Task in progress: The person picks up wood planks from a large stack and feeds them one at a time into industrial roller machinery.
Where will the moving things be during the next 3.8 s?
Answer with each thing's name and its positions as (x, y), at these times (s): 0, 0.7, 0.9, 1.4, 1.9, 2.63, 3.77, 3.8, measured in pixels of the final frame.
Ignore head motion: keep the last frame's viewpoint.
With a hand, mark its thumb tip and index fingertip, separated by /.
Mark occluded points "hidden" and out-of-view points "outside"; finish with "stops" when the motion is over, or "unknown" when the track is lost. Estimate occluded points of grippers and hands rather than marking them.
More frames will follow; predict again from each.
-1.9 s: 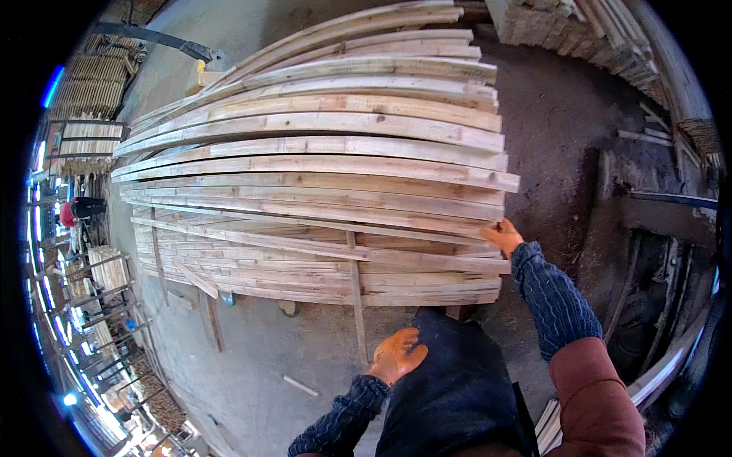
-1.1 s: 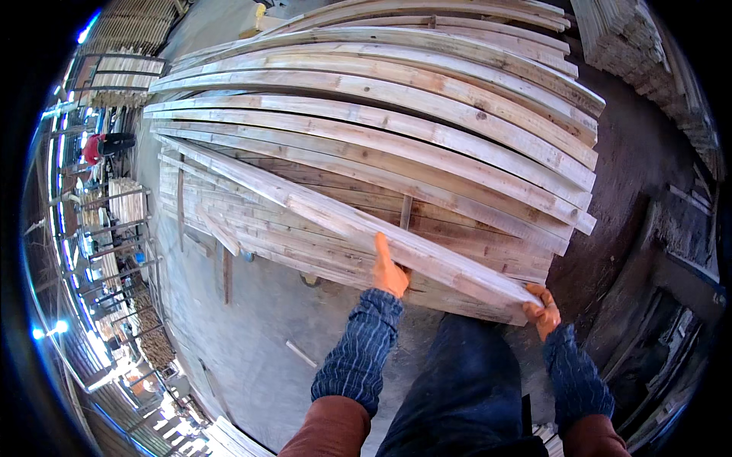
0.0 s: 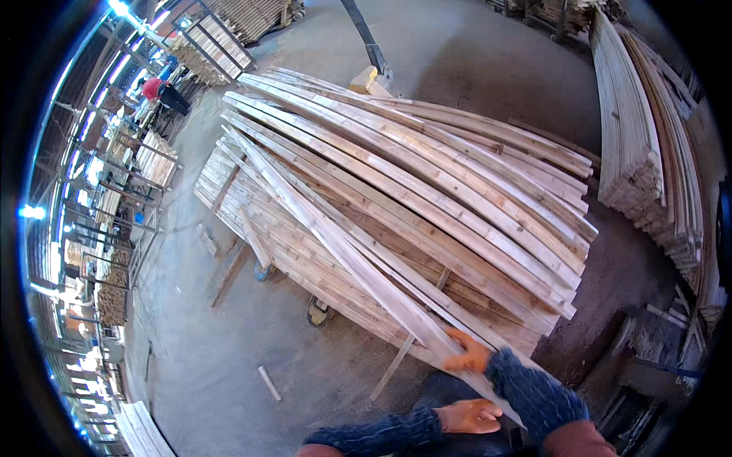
bundle of long pale wood planks: (360, 274) (463, 393) (504, 440) outside outside outside hidden hidden
left hand: (489, 429)/(497, 415) (393, 347)/(415, 329) (422, 378)/(446, 362) outside/(561, 443) (460, 443)/(497, 415) outside/(515, 444) outside/(545, 444) outside/(549, 448)
right hand: (444, 367)/(447, 331) outside/(560, 448) outside outside/(587, 452) outside outside outside/(569, 441) outside/(567, 438)

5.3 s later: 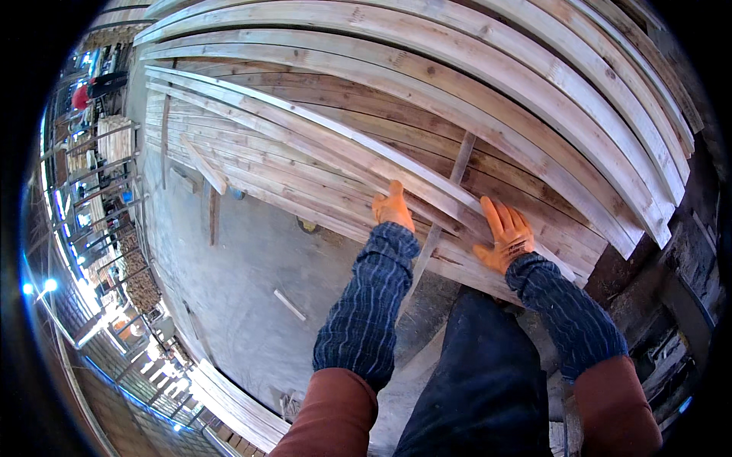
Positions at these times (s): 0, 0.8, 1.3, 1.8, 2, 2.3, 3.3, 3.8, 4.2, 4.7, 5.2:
bundle of long pale wood planks: (337, 152) (380, 157) (401, 183) (374, 167) (366, 161) (351, 150) (378, 167) stops
long pale wood plank: (383, 80) (383, 80) (383, 80) (383, 80) (383, 80) (383, 80) (411, 96) (408, 116) (419, 119) (357, 117) (337, 189)
left hand: (394, 185)/(386, 194) (407, 180)/(401, 179) (429, 186)/(396, 200) (438, 182)/(406, 197) (444, 183)/(406, 198) (446, 183)/(410, 198) (487, 126)/(457, 123) (462, 129)/(458, 133) (412, 142)/(438, 128) (313, 108)/(358, 91) (369, 184)/(355, 190)
right hand: (478, 246)/(485, 198) (526, 266)/(530, 225) (528, 239)/(527, 222) (547, 191)/(544, 147) (557, 184)/(539, 147) (556, 195)/(538, 147) (549, 186)/(536, 149) (538, 216)/(546, 170) (557, 226)/(559, 186) (566, 282)/(573, 236) (522, 333)/(528, 298)

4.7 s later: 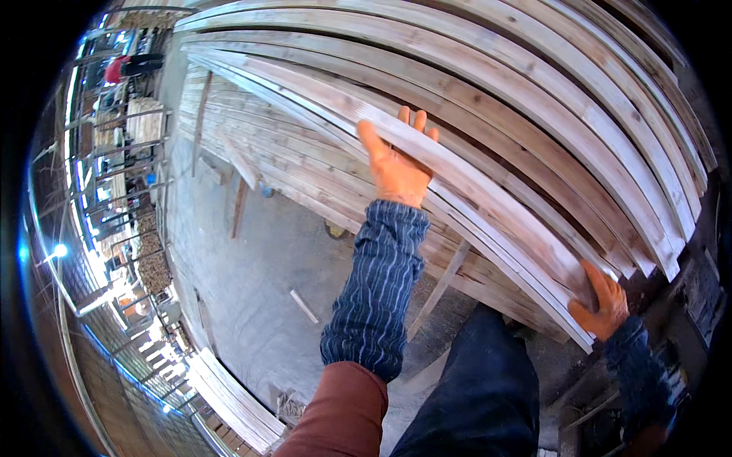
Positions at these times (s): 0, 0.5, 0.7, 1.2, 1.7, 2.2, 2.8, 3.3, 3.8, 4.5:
bundle of long pale wood planks: (360, 152) (360, 152) (360, 152) (432, 201) (400, 250) (573, 452) hidden hidden outside outside
long pale wood plank: (395, 135) (370, 203) (380, 200) (416, 213) hidden hidden hidden hidden hidden hidden
left hand: (359, 124)/(400, 111) (402, 201)/(387, 205) (391, 189)/(372, 196) (407, 197)/(388, 190) (341, 211)/(350, 161) (419, 290)/(440, 267) (571, 448)/(597, 441) (501, 429)/(555, 424) (518, 451)/(556, 431) (509, 454)/(551, 446)
right hand: (578, 305)/(588, 262) (533, 353)/(542, 319) (518, 331)/(533, 296) (474, 249)/(474, 209) (565, 390)/(587, 355) outside/(623, 437) outside (610, 455)/(634, 448) outside outside/(626, 454)

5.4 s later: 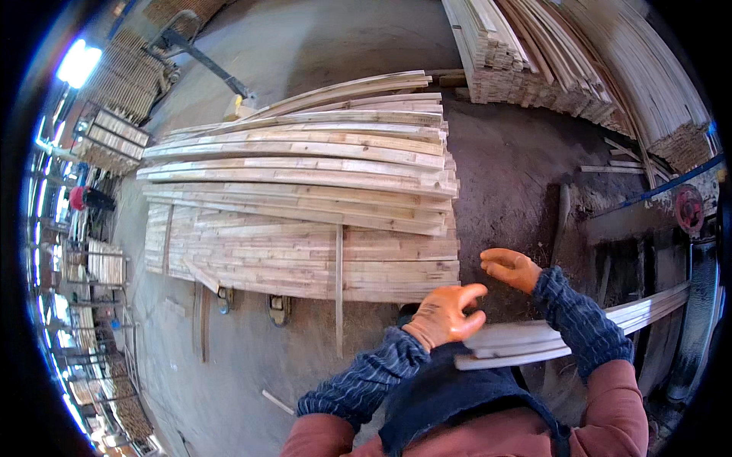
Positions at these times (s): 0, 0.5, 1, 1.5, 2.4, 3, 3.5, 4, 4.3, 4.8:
bundle of long pale wood planks: (640, 312) (618, 289) hidden hidden hidden hidden hidden hidden hidden hidden
bundle of long pale wood planks: (303, 203) (320, 204) (319, 207) (313, 218) (296, 216) (257, 216) (339, 264) (555, 336) (585, 342) (610, 341)
left hand: (482, 317)/(481, 288) (377, 316)/(376, 308) (362, 279)/(358, 272) (344, 239)/(332, 235) (339, 239)/(345, 241) (373, 281)/(379, 257) (291, 272)/(304, 256) (405, 312)/(415, 286) (505, 333)/(516, 306) (392, 333)/(395, 286)
right hand: (490, 269)/(485, 256) (470, 217)/(463, 222) (463, 217)/(454, 220) (461, 248)/(452, 257) (411, 257)/(427, 257) (384, 290)/(381, 268) (498, 359)/(499, 319) (581, 361)/(601, 316) (557, 347)/(568, 308) (601, 337)/(614, 309)

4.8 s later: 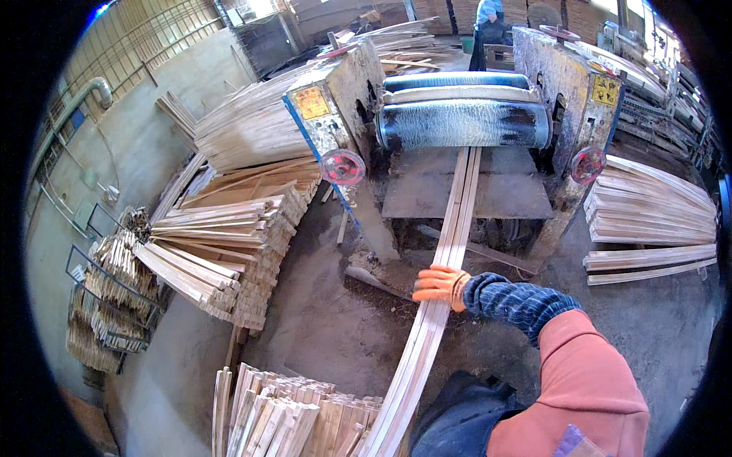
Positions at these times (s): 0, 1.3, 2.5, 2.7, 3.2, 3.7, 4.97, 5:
bundle of long pale wood planks: (429, 323) (392, 385) (347, 357) hidden hidden hidden hidden hidden
bundle of long pale wood planks: outside outside outside outside outside outside (421, 447) (428, 440)
right hand: (449, 300)/(415, 295) (426, 390)/(380, 405) outside/(352, 453) outside/(354, 456) outside/(363, 453) outside (456, 385)/(414, 381) (461, 377)/(417, 375)

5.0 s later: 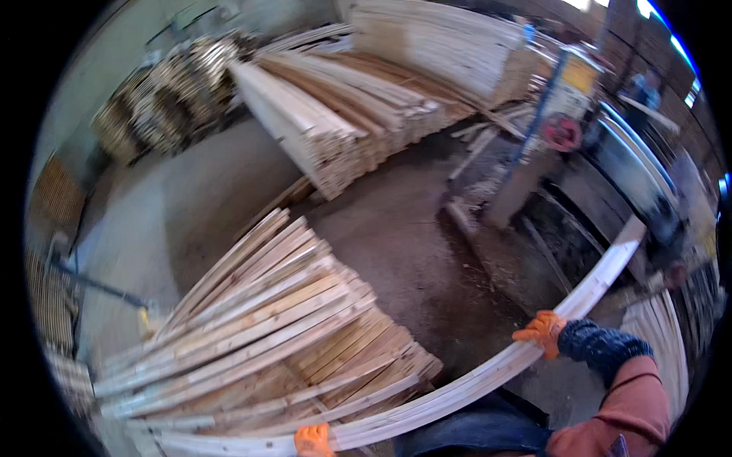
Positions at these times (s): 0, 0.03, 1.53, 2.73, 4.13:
bundle of long pale wood planks: (435, 406) (453, 401) (581, 322) (615, 273) (595, 227)
left hand: (334, 447)/(325, 429) (339, 445)/(331, 429) (457, 418)/(434, 390) (488, 392)/(466, 362) (382, 419)/(372, 424)
right hand: (548, 358)/(517, 336) (553, 354)/(523, 332) (510, 369)/(493, 363) (543, 317)/(528, 303) (463, 322)/(455, 299)

